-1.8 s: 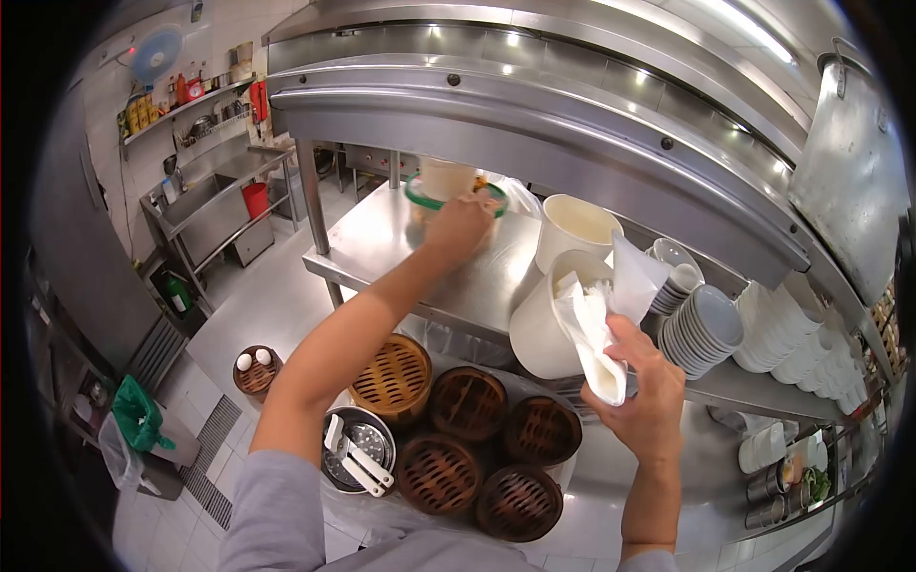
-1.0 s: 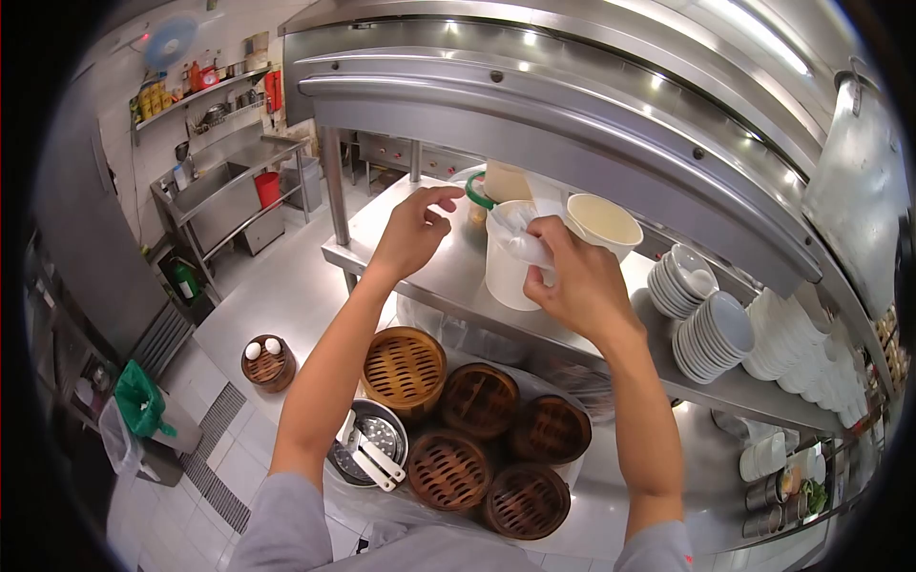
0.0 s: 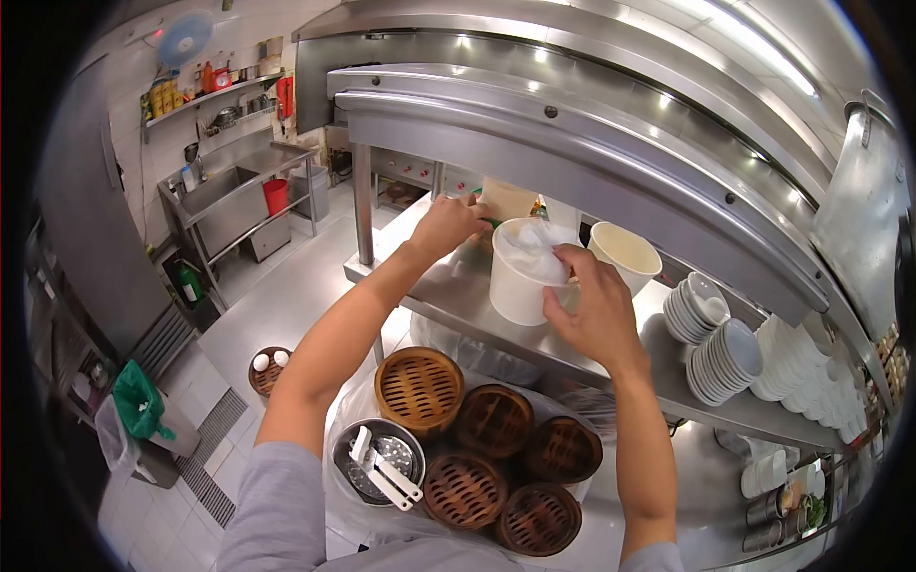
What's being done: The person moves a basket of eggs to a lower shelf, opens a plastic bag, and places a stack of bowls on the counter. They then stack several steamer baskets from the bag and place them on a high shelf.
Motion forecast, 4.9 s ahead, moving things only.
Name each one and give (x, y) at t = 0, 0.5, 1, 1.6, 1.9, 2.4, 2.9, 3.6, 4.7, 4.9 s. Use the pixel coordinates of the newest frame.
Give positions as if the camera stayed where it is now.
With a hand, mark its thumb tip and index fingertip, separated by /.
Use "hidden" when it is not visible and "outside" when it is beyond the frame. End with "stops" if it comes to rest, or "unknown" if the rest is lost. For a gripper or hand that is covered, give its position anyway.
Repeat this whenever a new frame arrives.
small lidded paper tub: (507, 200) (515, 202) (489, 193) (447, 213) stops
white plastic bucket with piping bags: (528, 273) (531, 271) (536, 272) (536, 272) (536, 272) (567, 280) stops
open cream paper tub: (624, 257) (624, 257) (624, 257) (617, 262) (610, 256) (613, 238) (627, 255) (627, 255) hidden hidden
steel bowl with white-handled can opener: (379, 462) (379, 462) (379, 462) (379, 462) (379, 462) (379, 462) (379, 462) (411, 483) (638, 326) (638, 326)
left hand: (484, 222)/(488, 208) (497, 200)/(489, 185) (480, 172)/(479, 148) (440, 213)/(436, 197) (460, 249)/(457, 196) (569, 301)/(543, 234) (286, 362)/(287, 364) (302, 429)/(311, 416) (335, 495)/(338, 491) (307, 478)/(309, 476)
right hand: (553, 287)/(562, 253) (561, 288)/(571, 246) (613, 316)/(644, 274) (617, 280)/(631, 253) (613, 262)/(623, 238) (609, 267)/(616, 236) (510, 438)/(514, 423) (459, 491)/(454, 481) (674, 416)/(676, 401) (519, 484)/(520, 480)

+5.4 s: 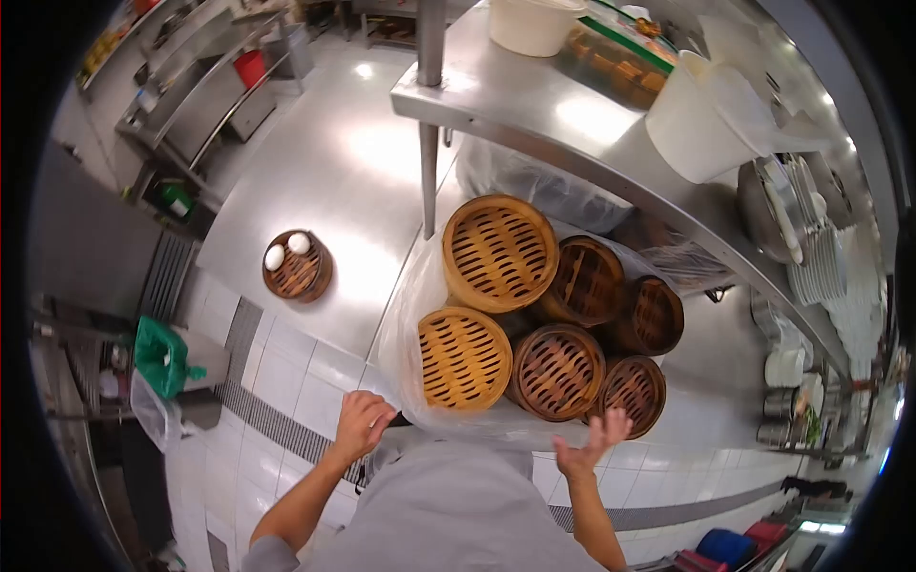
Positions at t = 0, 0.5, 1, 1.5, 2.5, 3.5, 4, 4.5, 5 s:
short stack of large light bamboo steamers: (462, 359) (462, 359) (462, 359) (459, 364) (466, 460) hidden hidden hidden hidden
large translucent plastic bag: (487, 425) (496, 423) (495, 420) (458, 399) stops
left hand: (395, 418)/(398, 410) (399, 372)/(398, 377) (387, 372)/(385, 369) (421, 301)/(432, 304) (361, 434)/(434, 366) unknown
right hand: (552, 432)/(596, 414) (628, 430)/(618, 421) (598, 422)/(595, 428) (483, 432)/(494, 425) (395, 492)/(472, 454) unknown

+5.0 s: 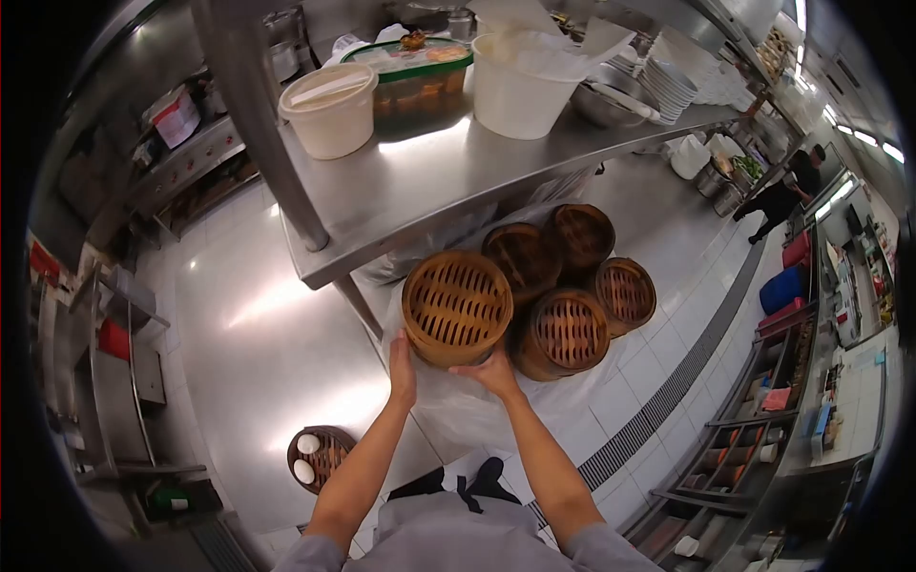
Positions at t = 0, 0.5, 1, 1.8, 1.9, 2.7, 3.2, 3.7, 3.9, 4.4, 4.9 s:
tall stack of large light bamboo steamers: (457, 309) (486, 331) (488, 344) (550, 321) (612, 310) hidden hidden hidden hidden hidden hidden
left hand: (394, 329)/(403, 325) (413, 347)/(425, 331) (422, 360)/(433, 338) (470, 364)/(465, 330) (528, 380)/(508, 320) unknown
right hand: (451, 369)/(485, 315) (469, 398)/(530, 343) (484, 412)/(562, 362) (516, 412)/(588, 348) (557, 416)/(629, 340) unknown

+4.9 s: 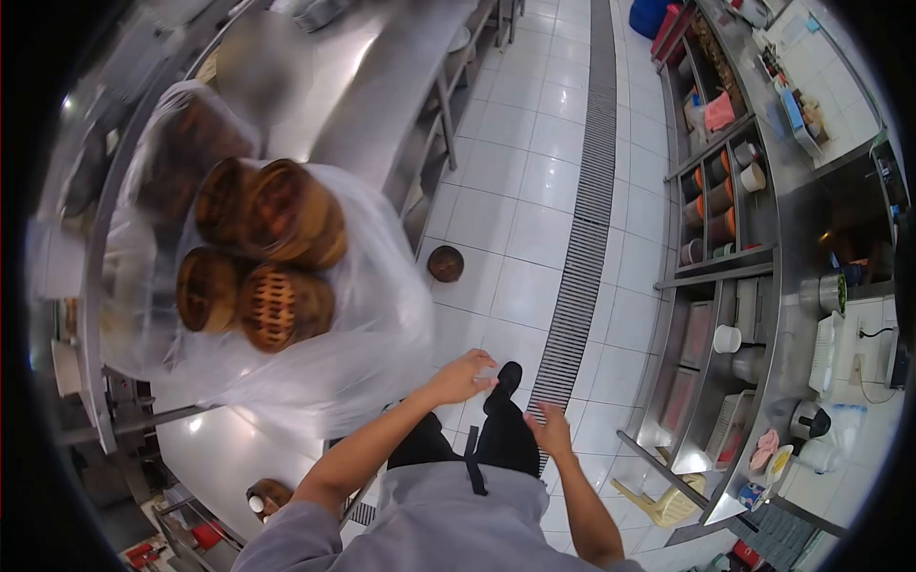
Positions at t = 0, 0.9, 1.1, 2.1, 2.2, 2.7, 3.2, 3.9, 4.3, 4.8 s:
single small dark bamboo steamer: (445, 263) (445, 263) (446, 266) (569, 294) (456, 297) (240, 302) (253, 304) stops
left hand: (491, 378)/(493, 362) (460, 285)/(452, 275) (458, 284)/(454, 277) (566, 375)/(577, 348) (475, 392)/(482, 363) (272, 339)/(257, 321) (283, 348)/(266, 318) (246, 367)/(253, 353) (230, 366)/(251, 337) (273, 378)/(285, 366)
right hand: (525, 411)/(539, 400) (533, 409)/(546, 400) (536, 410)/(550, 403) (594, 379)/(599, 368) (588, 363)/(593, 350) (510, 355)/(513, 336) (423, 352)/(420, 332) (342, 264)/(341, 245) (326, 261)/(304, 220) (309, 206)/(305, 152)

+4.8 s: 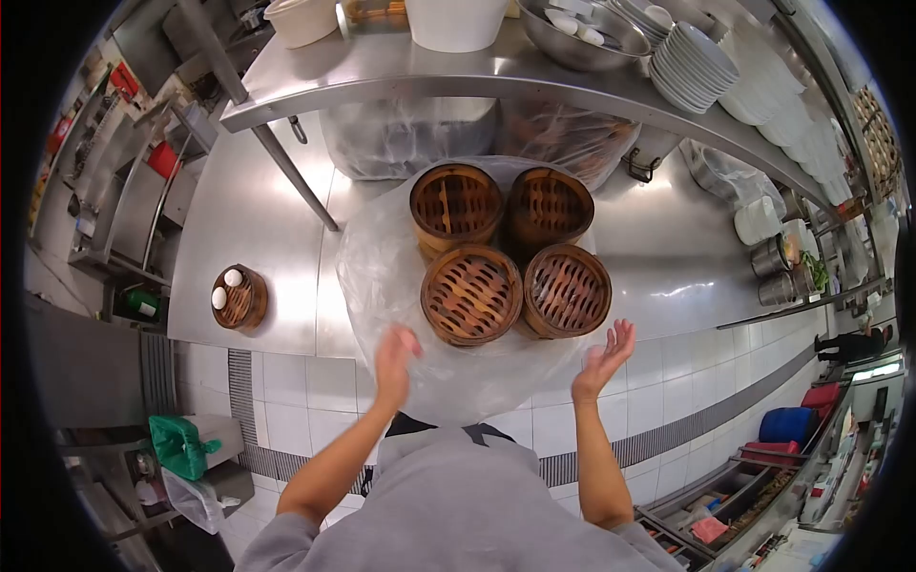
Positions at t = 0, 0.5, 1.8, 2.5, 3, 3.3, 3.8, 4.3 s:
stack of small dark bamboo steamers: (471, 296) (471, 296) (471, 296) (470, 329) (524, 347) (686, 355) hidden hidden
stack of small dark bamboo steamers: (565, 292) (564, 291) (489, 258) (501, 268) (577, 227) hidden hidden hidden
left hand: (413, 337)/(424, 336) (530, 321)/(507, 314) (401, 285)/(425, 287) (424, 275)/(443, 277) (449, 285)/(480, 278) (691, 156)/(628, 190) unknown
right hand: (582, 339)/(624, 318) (606, 264)/(577, 262) (557, 249)/(536, 237) (453, 348)/(488, 308) (507, 394)/(587, 316) (632, 445)/(754, 306) unknown

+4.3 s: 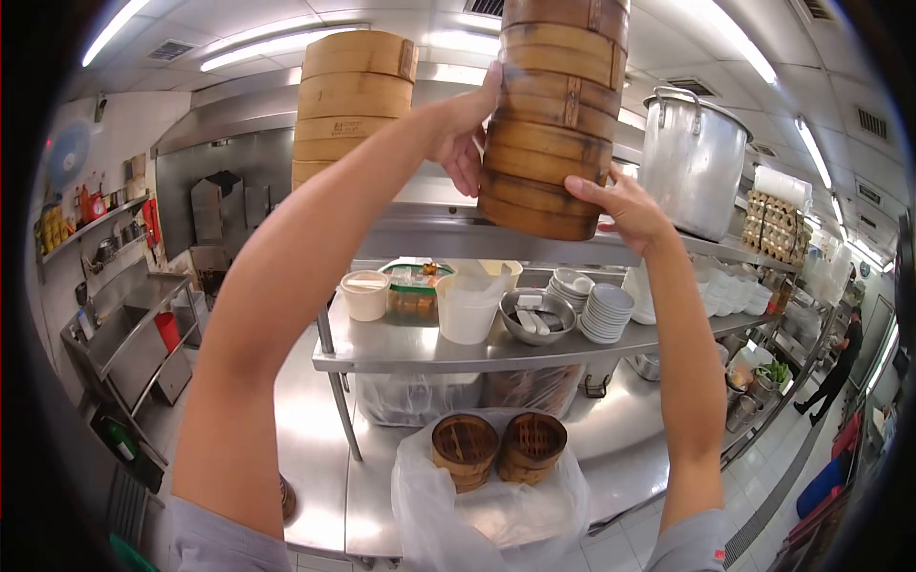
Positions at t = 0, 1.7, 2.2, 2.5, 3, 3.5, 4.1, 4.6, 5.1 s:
stack of small dark bamboo steamers: (545, 174) (444, 163) hidden hidden hidden hidden hidden hidden hidden
stack of small dark bamboo steamers: (465, 450) (465, 450) (465, 450) (465, 450) (465, 450) (465, 450) (465, 450) (466, 459) (497, 488)
stack of small dark bamboo steamers: (531, 446) (531, 446) (531, 446) (537, 441) (555, 436) (471, 411) (470, 416) (477, 422) (529, 433)
left hand: (507, 56)/(479, 139) (399, 509)/(409, 474) (504, 466)/(504, 470) (501, 445)/(494, 453) (523, 453)/(499, 449) (437, 419)/(429, 419) (434, 487)/(419, 473) (429, 434)/(436, 441) (455, 455)/(465, 465)
right hand: (568, 179)/(603, 167) (454, 146)/(487, 137) (572, 451)/(569, 447) (572, 447)/(558, 447) (595, 446)/(579, 437) (516, 400)/(505, 401) (490, 477)/(502, 459) (464, 481)/(492, 445) (496, 520)/(526, 479)

